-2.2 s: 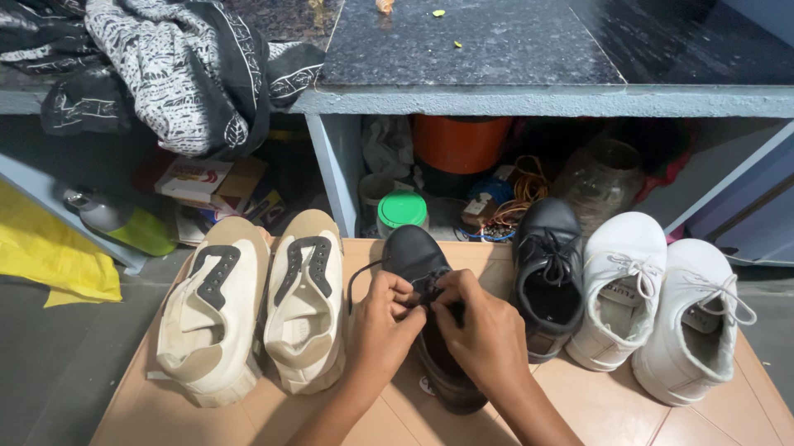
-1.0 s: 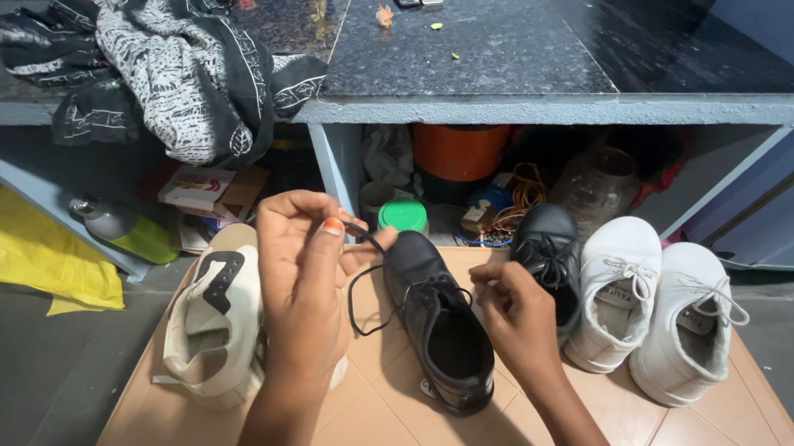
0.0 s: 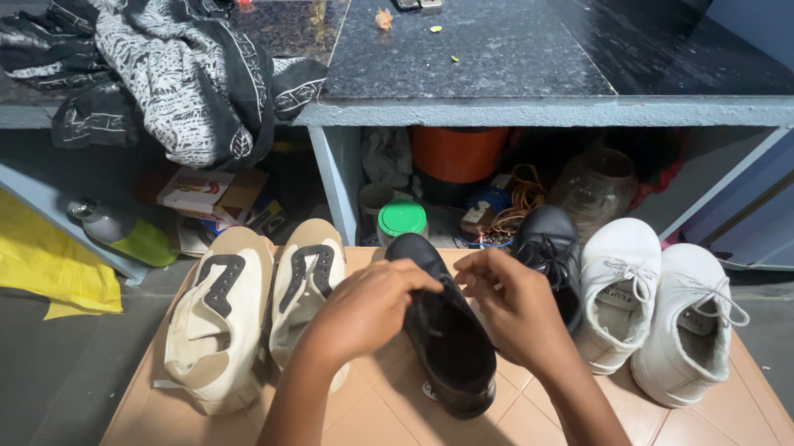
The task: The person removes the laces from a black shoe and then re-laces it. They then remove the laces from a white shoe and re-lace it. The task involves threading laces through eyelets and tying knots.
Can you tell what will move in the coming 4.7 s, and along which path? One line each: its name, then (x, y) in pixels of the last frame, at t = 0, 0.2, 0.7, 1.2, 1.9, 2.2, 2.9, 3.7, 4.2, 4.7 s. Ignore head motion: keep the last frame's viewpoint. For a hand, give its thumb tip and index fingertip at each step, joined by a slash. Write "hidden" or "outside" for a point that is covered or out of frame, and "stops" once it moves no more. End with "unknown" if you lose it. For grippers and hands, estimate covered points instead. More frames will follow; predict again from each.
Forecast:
black shoelace: (439, 294) (430, 295) (426, 291) (431, 295) (445, 287) (447, 287) (444, 294) (446, 296) (451, 294) (463, 300)
left hand: (410, 295)/(437, 284) (402, 298)/(404, 292) (401, 250)/(411, 248) (382, 226)/(414, 221) (436, 268)/(444, 240) (452, 266)/(450, 264) (444, 319)/(438, 318) (453, 313)/(445, 313) (452, 308)/(446, 307) (425, 312)/(399, 301)
right hand: (471, 282)/(464, 269) (469, 295)/(458, 285) (456, 283)/(453, 272) (471, 265)/(464, 262) (467, 274)/(461, 259) (479, 272)/(483, 260) (469, 311)/(470, 301) (468, 310)/(467, 297) (478, 294)/(478, 295) (682, 258)/(672, 257)

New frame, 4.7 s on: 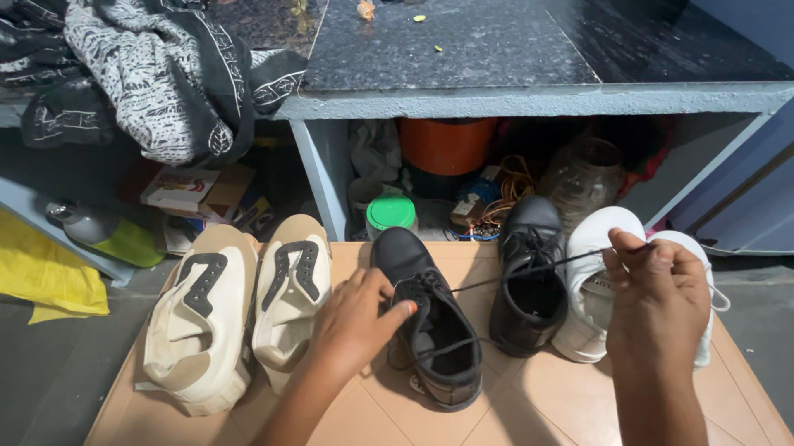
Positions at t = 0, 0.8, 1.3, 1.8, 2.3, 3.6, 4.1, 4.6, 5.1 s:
black shoe: (428, 318) (442, 307) stops
black shoelace: (449, 291) (448, 278) (440, 282) (439, 281) (437, 282) (428, 287) (429, 285) (435, 291) (448, 288)
left hand: (411, 305)/(385, 294) (425, 278)/(421, 278) (380, 266)/(381, 268) (409, 268)/(413, 261) (425, 278)/(426, 272) (427, 309)/(424, 296) (432, 313)/(421, 299) (430, 313)/(419, 301) (430, 287)/(429, 281)
right hand: (664, 243)/(654, 242) (468, 294)/(473, 293) (495, 292)/(504, 296) (485, 290)/(472, 270) (454, 282)/(452, 278) (434, 294)/(441, 271) (459, 290)/(463, 291) (448, 289)/(451, 279) (475, 304)/(470, 287)

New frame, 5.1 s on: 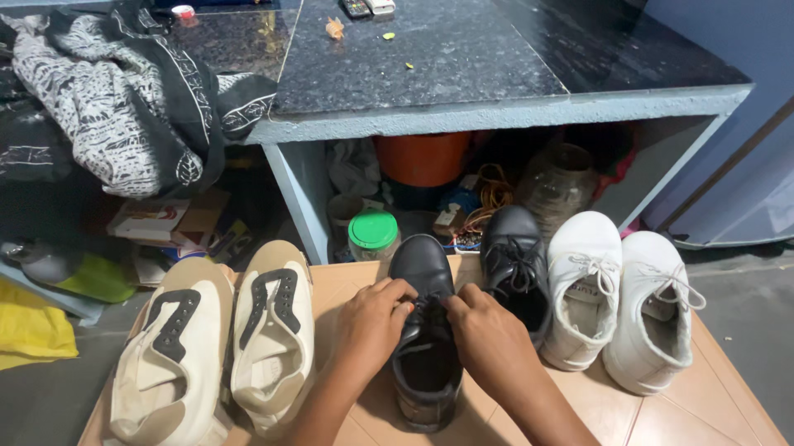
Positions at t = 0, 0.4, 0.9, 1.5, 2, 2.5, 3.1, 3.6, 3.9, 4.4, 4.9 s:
left hand: (409, 307)/(409, 301) (418, 306)/(420, 305) (423, 301)/(423, 300) (400, 297)/(398, 291) (408, 303)/(404, 295) (396, 333)/(388, 337) (377, 320)/(370, 319) (491, 416)/(475, 389) (437, 312)/(422, 329) (366, 273)/(366, 293) (408, 308)/(406, 300)
right hand: (457, 321)/(450, 304) (453, 318)/(452, 311) (452, 317)/(451, 311) (425, 323)/(438, 311) (429, 328)/(435, 311) (449, 320)/(452, 319) (476, 313)/(492, 322) (442, 330)/(422, 334) (426, 357)/(420, 343) (502, 302)/(468, 319) (470, 312)/(475, 300)

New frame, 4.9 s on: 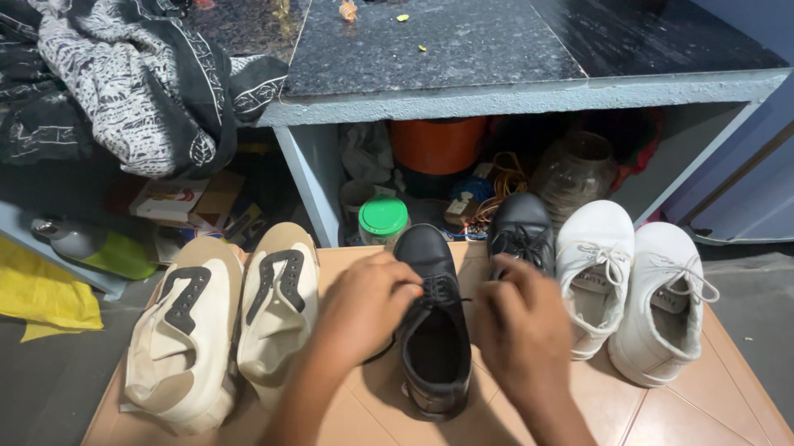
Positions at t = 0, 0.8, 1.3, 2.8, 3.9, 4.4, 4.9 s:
left hand: (417, 293)/(415, 285) (429, 306)/(431, 290) (435, 289)/(430, 287) (422, 297)/(418, 291) (430, 306)/(438, 293) (449, 289)/(450, 280) (438, 291)/(435, 298)
right hand: (480, 300)/(485, 288) (456, 295)/(454, 287) (451, 281)/(448, 273) (469, 303)/(474, 302) (450, 309)/(447, 301) (462, 293)/(463, 286) (442, 310)/(453, 297)

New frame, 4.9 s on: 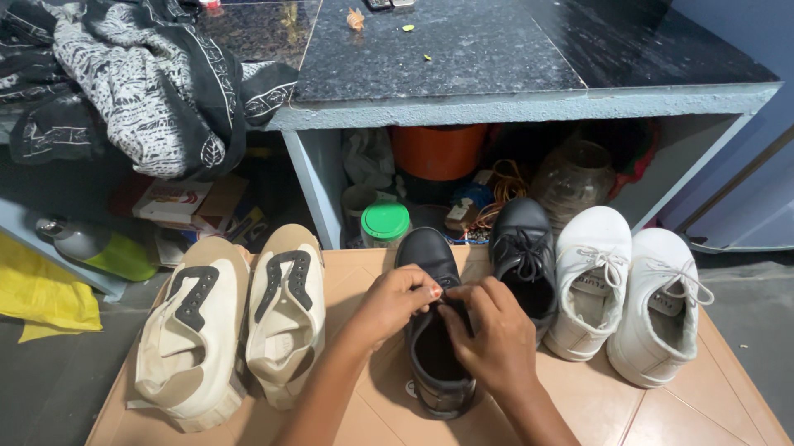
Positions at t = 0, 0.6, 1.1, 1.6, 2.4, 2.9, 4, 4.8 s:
black shoelace: (443, 295) (442, 298) (446, 295) (448, 294) (449, 292) (460, 301) (447, 294) (451, 290)
left hand: (440, 291)/(437, 298) (437, 315)/(430, 300) (441, 308)/(435, 296) (445, 302)/(443, 291) (439, 304)/(442, 295) (440, 310)/(441, 303) (441, 298)/(442, 288) (440, 302)/(435, 294)
right hand: (445, 308)/(456, 296) (462, 311)/(468, 303) (460, 309)/(471, 303) (459, 317)/(466, 312) (462, 299)/(473, 279) (538, 271)/(532, 248) (457, 303)/(459, 296) (443, 323)/(450, 310)

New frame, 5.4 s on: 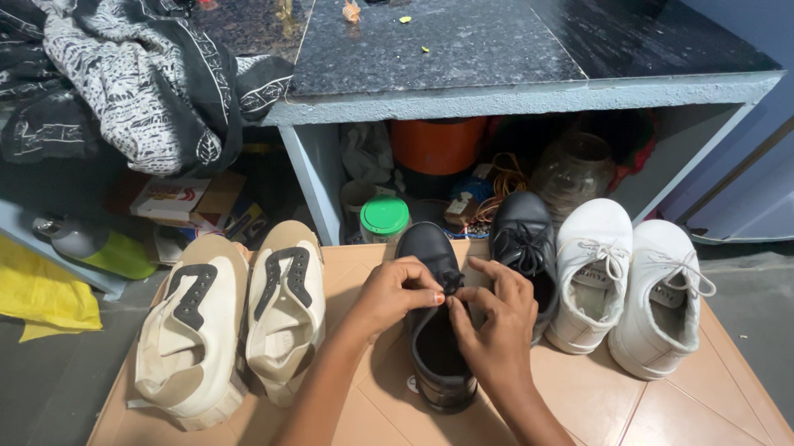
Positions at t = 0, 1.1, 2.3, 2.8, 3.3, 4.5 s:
left hand: (438, 299)/(436, 294) (438, 297)/(437, 291) (440, 303)/(439, 294) (441, 302)/(445, 296) (456, 301)/(457, 303) (450, 288)/(449, 280)
right hand: (452, 306)/(457, 299) (458, 314)/(467, 308) (507, 291)/(503, 278) (500, 295)/(485, 273) (472, 264)/(446, 251) (466, 288)/(463, 274)

